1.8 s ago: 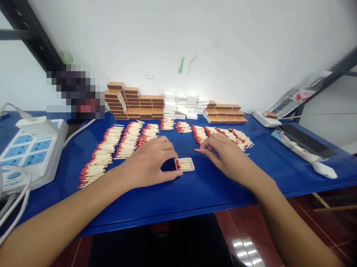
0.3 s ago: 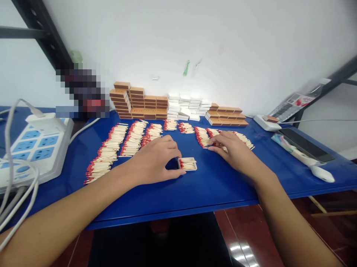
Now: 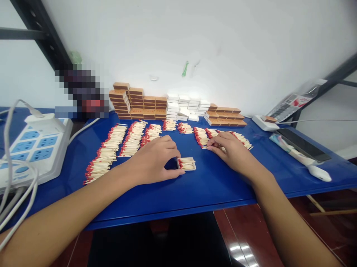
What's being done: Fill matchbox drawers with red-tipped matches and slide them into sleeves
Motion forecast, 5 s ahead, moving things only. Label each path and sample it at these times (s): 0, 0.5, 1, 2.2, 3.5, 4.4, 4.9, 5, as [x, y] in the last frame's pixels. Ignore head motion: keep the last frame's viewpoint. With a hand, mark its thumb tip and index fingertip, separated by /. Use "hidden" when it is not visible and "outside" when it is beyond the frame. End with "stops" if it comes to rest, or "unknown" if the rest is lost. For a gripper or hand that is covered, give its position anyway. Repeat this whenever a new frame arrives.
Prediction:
red-tipped match: [206, 148] [203, 150] [185, 159] hidden hidden hidden hidden hidden
right hand: [209, 146]/[209, 149] [206, 149]/[206, 152] [189, 159]/[188, 164] [209, 145]/[208, 147] [205, 149]/[206, 153] [207, 151]/[204, 150] [207, 151]/[207, 153] [207, 150]/[210, 154]

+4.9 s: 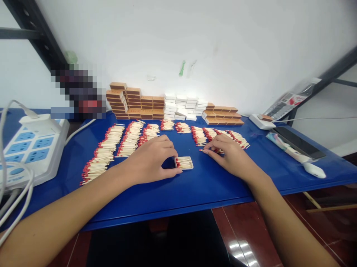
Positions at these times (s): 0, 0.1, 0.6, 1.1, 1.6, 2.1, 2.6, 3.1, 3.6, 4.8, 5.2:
red-tipped match: [204, 151] [204, 150] [182, 159] hidden hidden hidden hidden hidden hidden hidden hidden
red-tipped match: hidden hidden hidden hidden [203, 147] [200, 147] [197, 147] [196, 150] [181, 153] hidden hidden
left hand: [182, 170]/[177, 162] [182, 170]/[177, 162] [182, 171]/[176, 162] [181, 170]/[177, 162] [181, 169]/[177, 162] [181, 170]/[176, 162] [182, 170]/[177, 162] [181, 170]/[176, 163] [179, 165]/[173, 158] stops
right hand: [204, 150]/[205, 152] [204, 149]/[207, 153] [186, 159]/[188, 165] [204, 145]/[204, 146] [207, 146]/[204, 148] [205, 149]/[199, 147] [202, 150]/[193, 149] [198, 148]/[198, 152] [187, 151]/[187, 156] [201, 144]/[203, 148] [201, 141]/[203, 145]

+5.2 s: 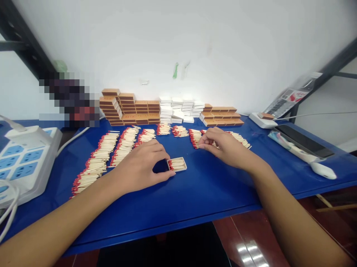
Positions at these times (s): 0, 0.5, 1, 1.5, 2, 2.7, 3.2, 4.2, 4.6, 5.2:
red-tipped match: [201, 145] [181, 151] [176, 156] [175, 158] hidden hidden hidden hidden hidden hidden
red-tipped match: hidden hidden hidden hidden hidden hidden hidden [197, 149] [177, 157] hidden
right hand: [199, 145]/[202, 149] [182, 151]/[183, 154] [181, 155]/[181, 158] [179, 161]/[181, 164] [181, 161]/[183, 163] [178, 160]/[182, 163] [202, 147]/[202, 150] [200, 147]/[201, 151] [182, 156]/[183, 159] [184, 157]/[185, 160]

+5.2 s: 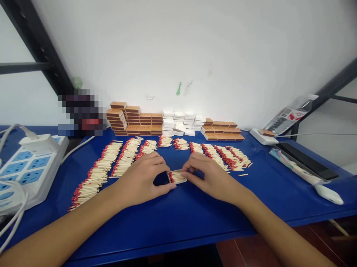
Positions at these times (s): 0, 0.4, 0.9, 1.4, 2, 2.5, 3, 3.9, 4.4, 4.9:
white matchbox drawer with matches: [177, 177] [177, 177] [177, 177] [176, 176] [174, 172] [172, 172] [171, 172] [171, 172] [173, 175] [174, 175]
red-tipped match: hidden hidden [200, 161] [180, 167] [172, 168] [172, 170] hidden hidden hidden hidden
left hand: [176, 185]/[170, 179] [175, 185]/[171, 178] [175, 185]/[171, 178] [174, 183]/[170, 177] [172, 180]/[167, 174] [170, 178]/[165, 173] [168, 178]/[164, 173] [168, 179]/[165, 171] [171, 183]/[166, 175] [170, 185]/[168, 173]
right hand: [184, 171]/[186, 175] [204, 158]/[204, 161] [202, 159]/[201, 162] [185, 166]/[187, 169] [176, 167]/[178, 170] [175, 168]/[173, 171] [175, 170]/[174, 172] [195, 137]/[196, 141] [150, 131]/[154, 124] [116, 124]/[109, 113]

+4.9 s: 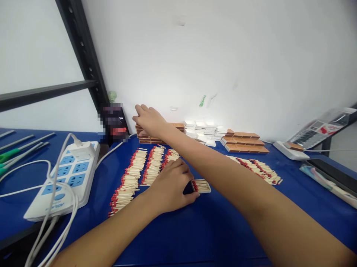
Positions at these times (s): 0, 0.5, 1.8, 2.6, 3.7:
white matchbox drawer with matches: [201, 186] [201, 185] [195, 176] [191, 167] [189, 164]
brown matchbox sleeve: hidden [144, 121] [211, 161] [208, 161] [206, 167]
brown matchbox sleeve: hidden [144, 126] [207, 167] stops
brown matchbox sleeve: hidden [145, 130] [208, 172] [207, 180] [207, 180]
left hand: [199, 196]/[195, 183] [199, 194]/[192, 185] [192, 181]/[188, 175] [189, 173]/[184, 167] [187, 169]/[181, 165]
right hand: [142, 131]/[137, 121] [147, 122]/[143, 121] [208, 168]/[206, 161] [206, 168]/[201, 161] [207, 175]/[204, 166]

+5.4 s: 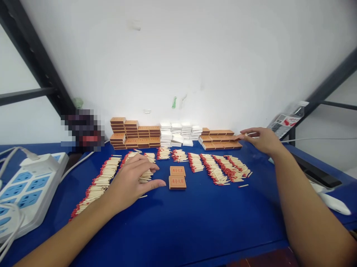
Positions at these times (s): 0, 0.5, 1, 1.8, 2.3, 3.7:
empty white matchbox drawer: [188, 142] [188, 142] [188, 142] [188, 142] [191, 142] [174, 199]
left hand: [165, 182]/[159, 173] [164, 181]/[158, 173] [161, 177]/[158, 173] [158, 175]/[157, 175] [158, 175]/[157, 175] [169, 208]/[163, 197]

